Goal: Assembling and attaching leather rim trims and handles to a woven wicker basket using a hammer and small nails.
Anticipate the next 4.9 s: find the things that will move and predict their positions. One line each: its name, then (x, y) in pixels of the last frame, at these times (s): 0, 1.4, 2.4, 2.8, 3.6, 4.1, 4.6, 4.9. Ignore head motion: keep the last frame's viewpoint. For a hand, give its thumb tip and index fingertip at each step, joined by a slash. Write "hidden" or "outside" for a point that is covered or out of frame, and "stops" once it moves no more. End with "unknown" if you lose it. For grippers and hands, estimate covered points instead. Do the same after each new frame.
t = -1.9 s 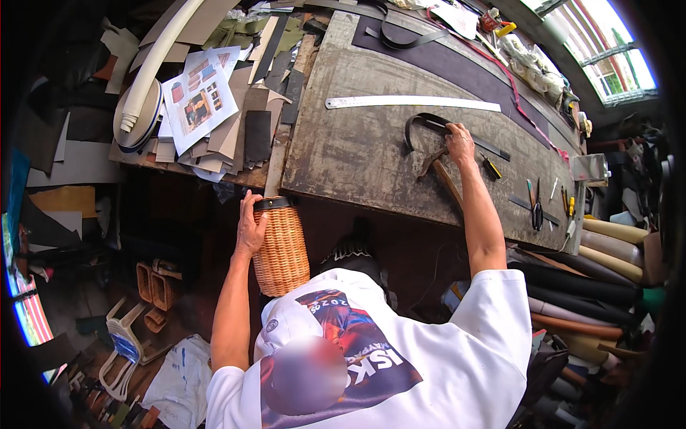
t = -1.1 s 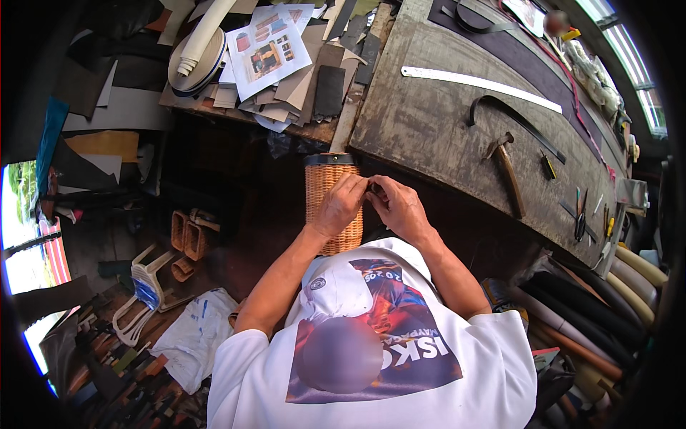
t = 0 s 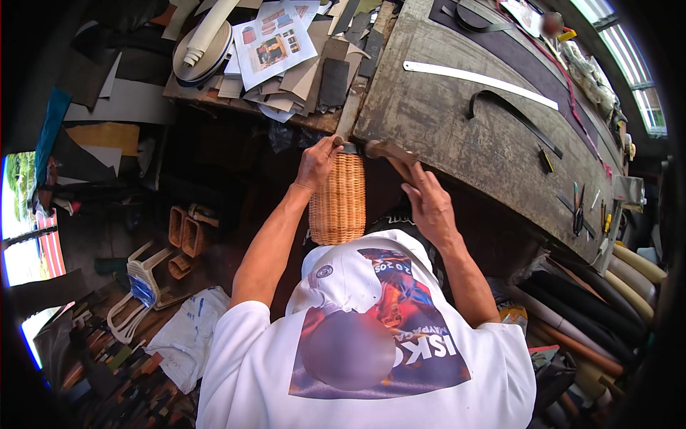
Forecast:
woven wicker basket with black leather rim: (338, 195) (338, 194) (338, 197) (338, 197) (339, 195) (346, 213) (378, 253) (385, 255)
wooden-handled hammer: (402, 166) (344, 145) (360, 145) (421, 131) (503, 161) stops
short metal punch: (338, 142) (335, 143) (339, 137) (325, 135) (411, 178) (520, 157) stops
left hand: (342, 147)/(341, 136) (342, 143)/(341, 134) (345, 141)/(343, 131) (338, 141)/(334, 138) (345, 154)/(333, 139) (341, 182)/(323, 171) (372, 249)/(358, 245) (396, 280)/(376, 265)
right hand: (408, 188)/(412, 158) (363, 164)/(355, 127) (373, 172)/(373, 130) (434, 155)/(434, 123) (430, 174)/(424, 173) (526, 162)/(531, 157) (412, 253)/(379, 229) (416, 279)/(386, 232)

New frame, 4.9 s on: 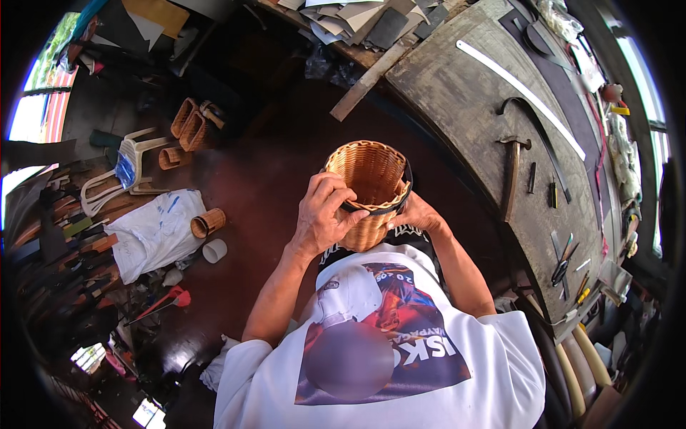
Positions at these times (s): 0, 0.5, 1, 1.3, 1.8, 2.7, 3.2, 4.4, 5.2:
woven wicker basket with black leather rim: (368, 193) (461, 136) (489, 83) (482, 75) (492, 67) (502, 67) (503, 66) (497, 66) (496, 67)
left hand: (369, 217)/(355, 193) (418, 168)/(410, 135) (489, 44)/(495, 42) (484, 30)/(487, 30) (455, 20)/(458, 16) (491, 122)/(484, 77) (501, 116)/(484, 80) (502, 114)/(485, 83) (505, 119)/(483, 86)
right hand: (388, 231)/(377, 178) (426, 181)/(461, 142) (423, 168)/(439, 130) (517, 144)/(525, 129) (512, 118)/(530, 95) (499, 180)/(502, 171) (500, 189)/(512, 168) stops

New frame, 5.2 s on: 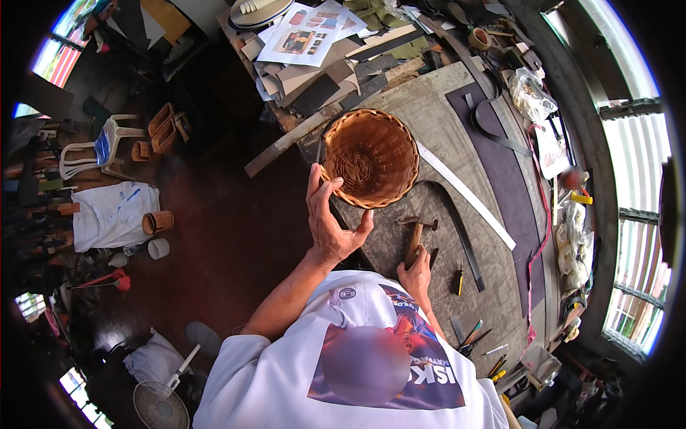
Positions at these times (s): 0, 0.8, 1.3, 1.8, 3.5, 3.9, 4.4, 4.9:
woven wicker basket with black leather rim: (370, 158) (369, 159) (356, 127) (352, 189) (350, 218) (348, 211) (379, 179) (383, 172)
awl with black and yellow handle: (458, 281) (458, 281) (458, 281) (458, 281) hidden hidden (463, 273) (427, 194)
left hand: (372, 210)/(334, 180) (372, 214)/(334, 181) (353, 119)/(348, 105) (364, 134)/(360, 138) (371, 182)/(379, 159) (363, 166)/(356, 161) (385, 143)/(379, 135) (399, 142)/(392, 132)
right hand: (405, 265)/(422, 245) (405, 266)/(422, 248) (424, 260)/(437, 249) (427, 269)/(441, 261) (385, 184)/(383, 158) (459, 222)/(470, 211) (456, 273)/(462, 267) (404, 190)/(414, 166)

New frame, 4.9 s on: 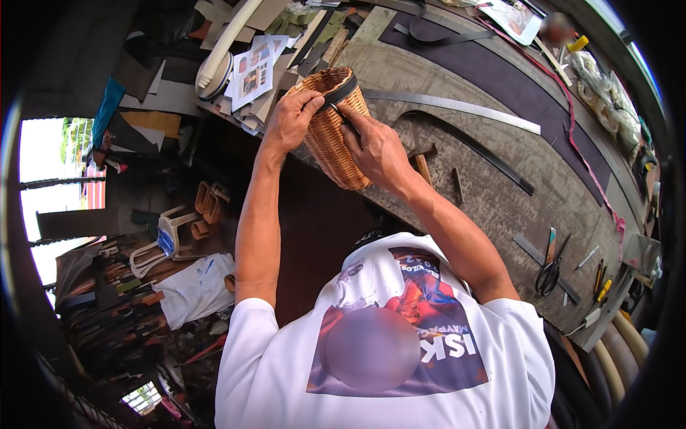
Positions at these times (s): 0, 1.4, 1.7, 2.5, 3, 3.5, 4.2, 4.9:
woven wicker basket with black leather rim: (334, 129) (338, 135) (343, 135) (336, 140) (339, 143) (327, 152) (310, 153) (356, 233)
awl with black and yellow handle: (345, 118) (341, 116) (348, 117) (338, 118) (345, 116) (323, 128) (307, 150) (353, 195)
left hand: (324, 99)/(322, 97) (331, 110)/(326, 101) (339, 112)/(331, 102) (339, 120)/(329, 107) (347, 115)/(336, 102) (327, 129)/(317, 123) (311, 134)/(297, 123) (365, 198)/(367, 189)
right hand: (345, 130)/(344, 107) (342, 123)/(340, 106) (350, 120)/(348, 110) (347, 126)/(352, 120) (364, 122)/(365, 113) (341, 129)/(342, 124) (302, 137)/(316, 137) (374, 197)/(374, 184)

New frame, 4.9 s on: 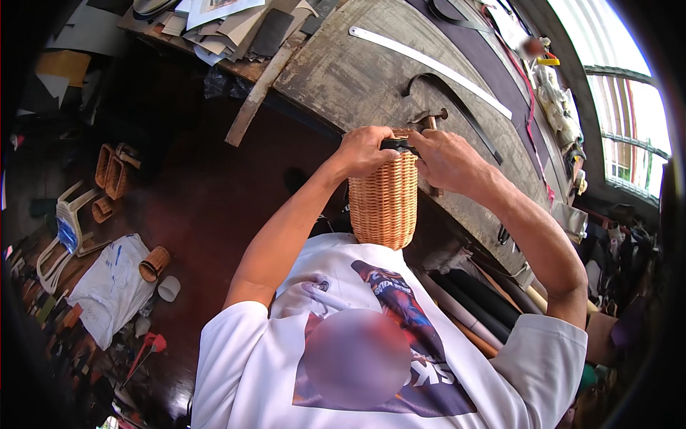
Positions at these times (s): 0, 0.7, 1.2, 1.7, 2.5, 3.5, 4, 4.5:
woven wicker basket with black leather rim: (383, 193) (388, 186) (388, 179) (389, 178) (383, 30) (335, 57) (324, 66) (361, 63)
awl with black and yellow handle: (414, 151) (426, 151) (428, 159) (419, 148) (413, 78) (335, 110) (326, 126) (372, 125)
left hand: (401, 154)/(394, 144) (412, 161)/(401, 153) (409, 160)/(399, 154) (407, 161)/(402, 150) (385, 81)/(395, 66) (332, 82)/(305, 71) (304, 84)/(296, 91) (344, 83)/(342, 83)
right hand: (423, 155)/(420, 141) (422, 156)/(420, 148) (435, 174)/(421, 148) (413, 149)/(415, 160) (422, 80)/(403, 86) (541, 115)/(539, 116) (543, 115)/(543, 115) (549, 115)/(546, 115)

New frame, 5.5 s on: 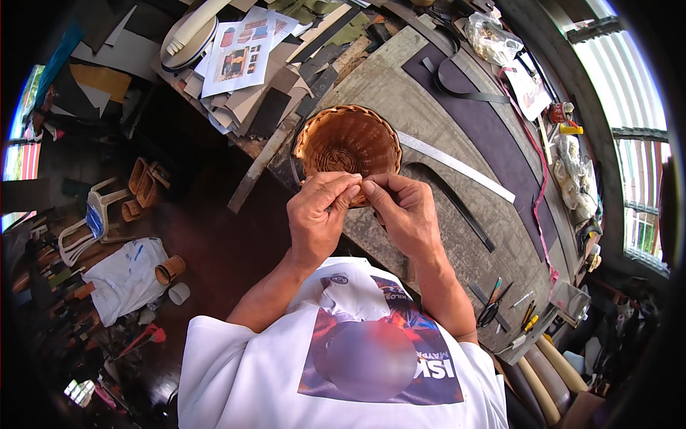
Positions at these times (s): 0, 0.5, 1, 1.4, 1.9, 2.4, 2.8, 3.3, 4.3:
woven wicker basket with black leather rim: (347, 150) (343, 159) (346, 159) (346, 159) (346, 159) (349, 157) (349, 154) (350, 148) (348, 195)
awl with black and yellow handle: (379, 217) (377, 216) (373, 216) (374, 216) (374, 216) (377, 212) (375, 214) (383, 208) (471, 266)
small brass rivet: (361, 182) (354, 195) (356, 198) (357, 200) (358, 203) (362, 197) hidden hidden hidden
left hand: (354, 185)/(355, 175) (353, 193)/(353, 189) (354, 197)/(352, 194) unknown
right hand: (367, 187)/(363, 188) (364, 231)/(373, 218) (360, 229)/(372, 231) (361, 227)/(373, 230) (361, 226)/(368, 227) (368, 220)/(374, 219) (372, 212)/(372, 212) (371, 211)/(383, 215) (387, 192)/(390, 172)

